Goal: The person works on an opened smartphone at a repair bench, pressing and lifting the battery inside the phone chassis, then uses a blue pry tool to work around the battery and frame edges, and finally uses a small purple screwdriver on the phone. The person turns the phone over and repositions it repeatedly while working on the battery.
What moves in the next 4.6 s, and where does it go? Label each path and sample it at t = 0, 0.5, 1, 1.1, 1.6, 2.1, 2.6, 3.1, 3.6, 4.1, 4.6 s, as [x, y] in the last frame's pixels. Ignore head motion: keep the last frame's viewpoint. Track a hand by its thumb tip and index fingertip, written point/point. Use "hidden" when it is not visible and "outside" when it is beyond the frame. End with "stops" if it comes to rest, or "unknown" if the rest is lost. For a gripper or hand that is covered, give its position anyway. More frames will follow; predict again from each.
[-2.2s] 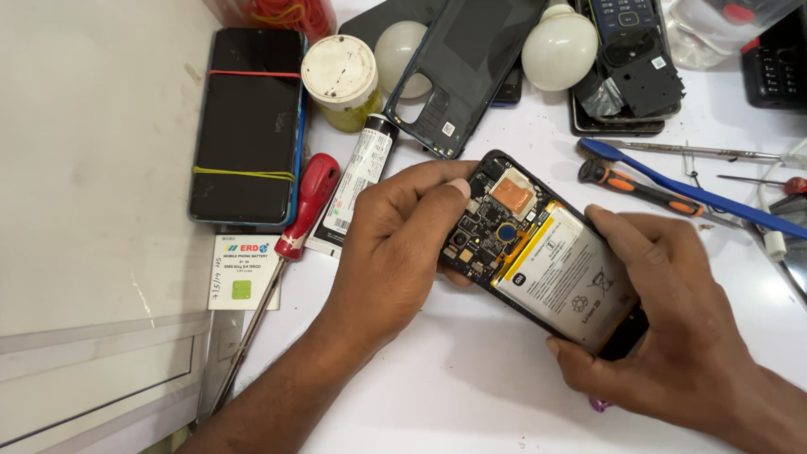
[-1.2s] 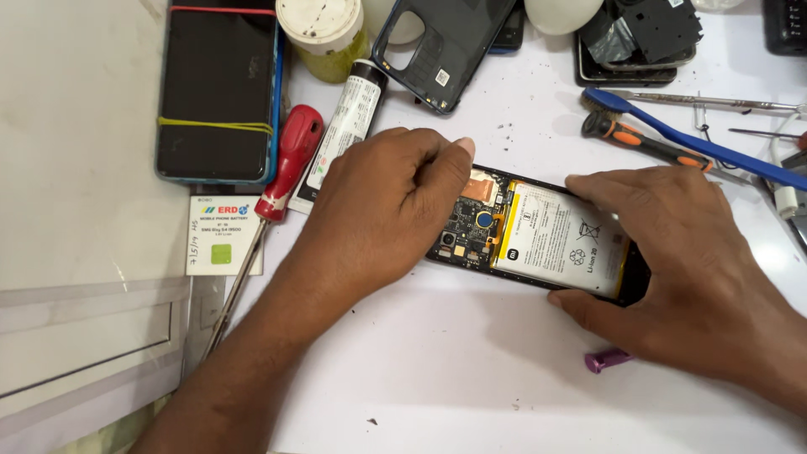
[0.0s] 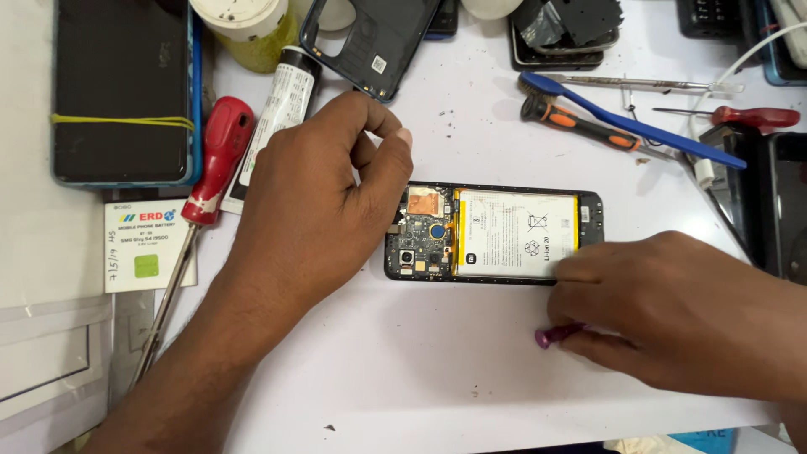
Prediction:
small purple screwdriver: [570, 329] [668, 117] [590, 154] [556, 138] [594, 151] stops
black motherboard cover with camera lenses: [586, 16] [586, 16] [586, 16] [586, 16] [586, 16] [586, 16] [586, 16] [586, 16] [586, 16] [586, 16] [576, 2]
left hand: [401, 142]/[389, 149] [401, 146]/[389, 143] [404, 157]/[392, 148] [402, 158]/[391, 145] [401, 159]/[396, 136] [391, 164]/[393, 138] [366, 188]/[400, 125] [353, 174]/[395, 115] [342, 148]/[376, 97] [338, 145]/[375, 95] [335, 151]/[377, 97]
right hand: [580, 349]/[573, 327] [648, 150]/[646, 121] [557, 159]/[558, 130] [575, 141]/[581, 113] [701, 58]/[712, 55] [738, 40]/[732, 58] [713, 60]/[718, 56] [546, 244]/[563, 156] [518, 296]/[512, 184] [592, 167]/[613, 93] [600, 57]/[597, 14]

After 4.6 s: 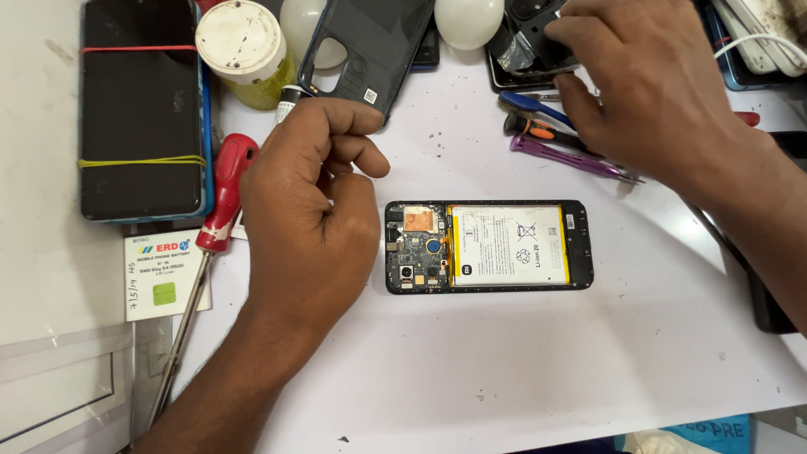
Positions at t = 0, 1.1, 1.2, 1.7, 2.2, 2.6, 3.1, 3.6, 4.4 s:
black motherboard cover with camera lenses: [545, 32] [523, 122] [505, 148] [515, 206] [422, 154] [386, 137] [393, 175] [415, 244] [429, 234]
left hand: [336, 177]/[371, 127] [433, 186]/[414, 141] [439, 180]/[425, 143] [452, 172]/[458, 200] [379, 137]/[377, 128] [356, 126]/[339, 103] [370, 169]/[369, 130] [386, 231]/[391, 203] [409, 223]/[416, 198]
right hand: [571, 78]/[563, 42] [579, 133]/[573, 119] [561, 153]/[552, 145] [547, 186]/[539, 169] [499, 228]/[485, 179] [462, 265]/[447, 222] [470, 269]/[462, 249] [477, 269]/[470, 256] [478, 260]/[472, 239]

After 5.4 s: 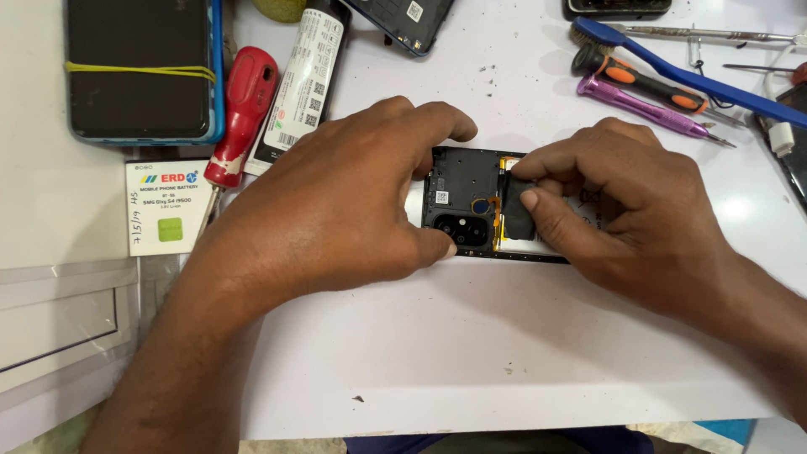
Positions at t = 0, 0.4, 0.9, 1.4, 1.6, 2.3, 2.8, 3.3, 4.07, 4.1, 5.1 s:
opened black smartphone with white battery: [523, 206] [523, 206] [549, 217] [548, 216] [549, 218] [551, 218] [555, 219] [554, 218] [553, 219] [551, 220] [629, 198]
black motherboard cover with camera lenses: [464, 199] [463, 200] [476, 213] [476, 213] [476, 214] [474, 214] [475, 214] [476, 213] [476, 212] [475, 212] [550, 185]
left hand: [437, 247]/[456, 135] [419, 246]/[450, 153] [419, 259]/[446, 177] [449, 251]/[444, 163] [447, 248]/[446, 160] [448, 249]/[444, 162] [454, 249]/[451, 163] [458, 244]/[451, 173] [462, 242]/[445, 162] [461, 241]/[444, 159] [531, 185]/[531, 168]
right hand: [531, 202]/[526, 174] [533, 201]/[530, 177] [508, 270]/[495, 156] [508, 267]/[490, 161] [507, 269]/[488, 160] [510, 264]/[492, 161] [502, 259]/[489, 161] [500, 260]/[483, 161] [498, 278]/[483, 157] [498, 282]/[483, 157] [535, 229]/[587, 132]

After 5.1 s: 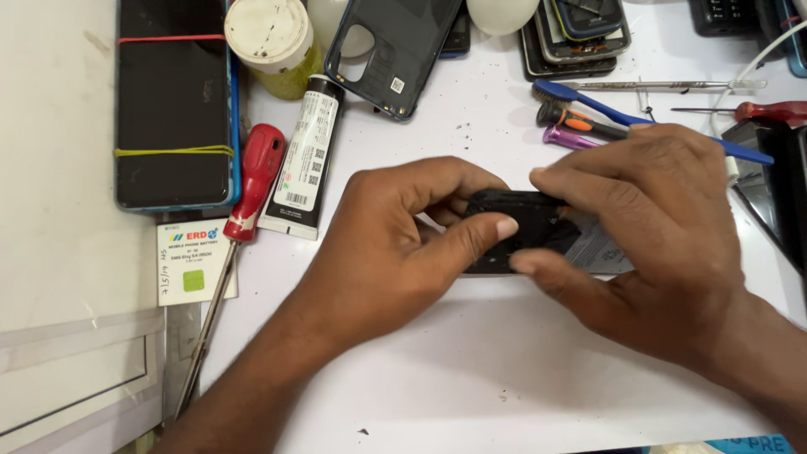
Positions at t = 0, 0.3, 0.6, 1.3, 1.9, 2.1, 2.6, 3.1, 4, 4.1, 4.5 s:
opened black smartphone with white battery: [590, 236] [603, 232] [603, 232] [598, 229] [600, 231] [600, 231] [597, 218] [476, 266] [500, 271] [505, 273] [507, 248]
black motherboard cover with camera lenses: [523, 227] [530, 223] [528, 220] [528, 216] [527, 217] [527, 217] [522, 216] [449, 192] [498, 190] [501, 192] [505, 169]
blue toothbrush: [637, 121] [637, 121] [637, 121] [637, 121] [637, 121] [637, 121] [637, 121] [637, 121] [562, 166] stops
left hand: [504, 229]/[505, 212] [516, 236]/[524, 211] [512, 231]/[528, 206] [514, 226]/[526, 205] [514, 228]/[525, 207] [516, 224]/[527, 204] [509, 217]/[510, 205] [446, 149]/[459, 163] [450, 234]/[460, 148] [459, 240]/[458, 151] [481, 244]/[468, 138]
right hand: [517, 265]/[550, 181] [543, 231]/[561, 191] [546, 227]/[563, 197] [547, 220]/[560, 203] [544, 218]/[559, 202] [544, 218]/[559, 202] [551, 197]/[561, 166] [584, 171]/[576, 147] [578, 176]/[570, 157] [571, 178]/[563, 160] [572, 180]/[562, 161]

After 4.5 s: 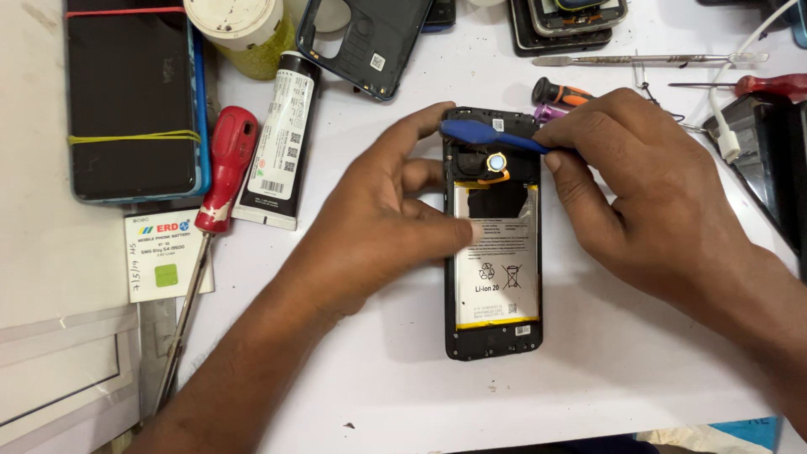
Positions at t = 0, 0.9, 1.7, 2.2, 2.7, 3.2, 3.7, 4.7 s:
opened black smartphone with white battery: [494, 235] [445, 246] [438, 237] [440, 241] [421, 197] [438, 228] [429, 212] [412, 197]
black motherboard cover with camera lenses: [492, 151] [481, 166] [479, 148] [483, 159] [445, 115] [480, 155] [462, 123] [432, 91]
blue toothbrush: [547, 149] [549, 142] [527, 170] [557, 136] [574, 131] [570, 135] [584, 127] [565, 151]
left hand: [468, 232]/[454, 119] [447, 227]/[457, 137] [446, 222]/[466, 156] [445, 222]/[468, 149] [412, 179]/[427, 113] [433, 212]/[457, 144] [408, 191]/[433, 120] [392, 167]/[414, 100]
right hand: [562, 161]/[551, 142] [558, 154]/[551, 131] [541, 179]/[530, 162] [559, 147]/[552, 122] [574, 138]/[568, 114] [567, 141]/[561, 123] [579, 127]/[571, 110] [563, 157]/[559, 143]

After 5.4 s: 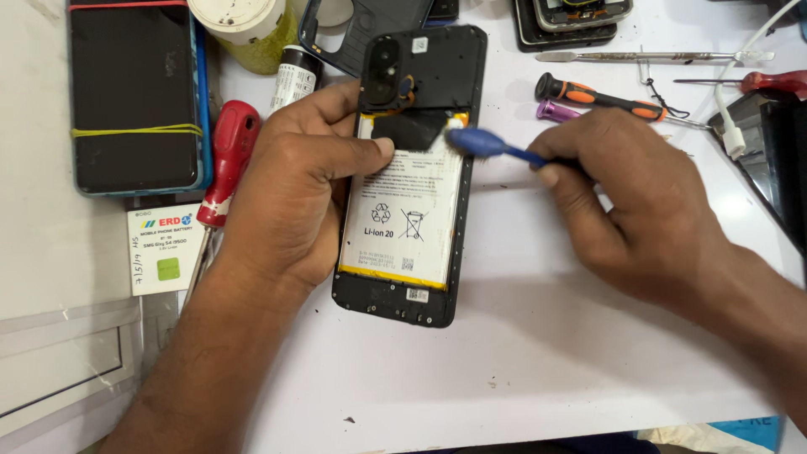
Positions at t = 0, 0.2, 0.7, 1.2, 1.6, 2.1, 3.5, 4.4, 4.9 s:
opened black smartphone with white battery: [407, 180] [396, 157] [405, 173] [400, 151] [365, 128] [375, 131] [400, 145] [440, 248] [444, 226]
black motherboard cover with camera lenses: [422, 69] [400, 50] [418, 64] [389, 50] [333, 30] [337, 41] [378, 56] [487, 193] [499, 201]
blue toothbrush: [552, 164] [533, 193] [538, 186] [535, 189] [529, 199] [524, 213] [529, 214] [597, 116] [599, 110]
left hand: [383, 150]/[404, 88] [369, 135]/[385, 82] [378, 145]/[400, 91] [365, 130]/[376, 77] [330, 107]/[324, 50] [350, 118]/[328, 59] [380, 135]/[359, 77] [476, 279]/[441, 126] [450, 275]/[459, 109]
right hand: [552, 175]/[547, 155] [535, 203]/[524, 187] [540, 194]/[530, 179] [538, 200]/[527, 187] [541, 210]/[521, 193] [530, 224]/[503, 214] [560, 217]/[534, 208] [591, 121]/[596, 114] [610, 111]/[606, 107]

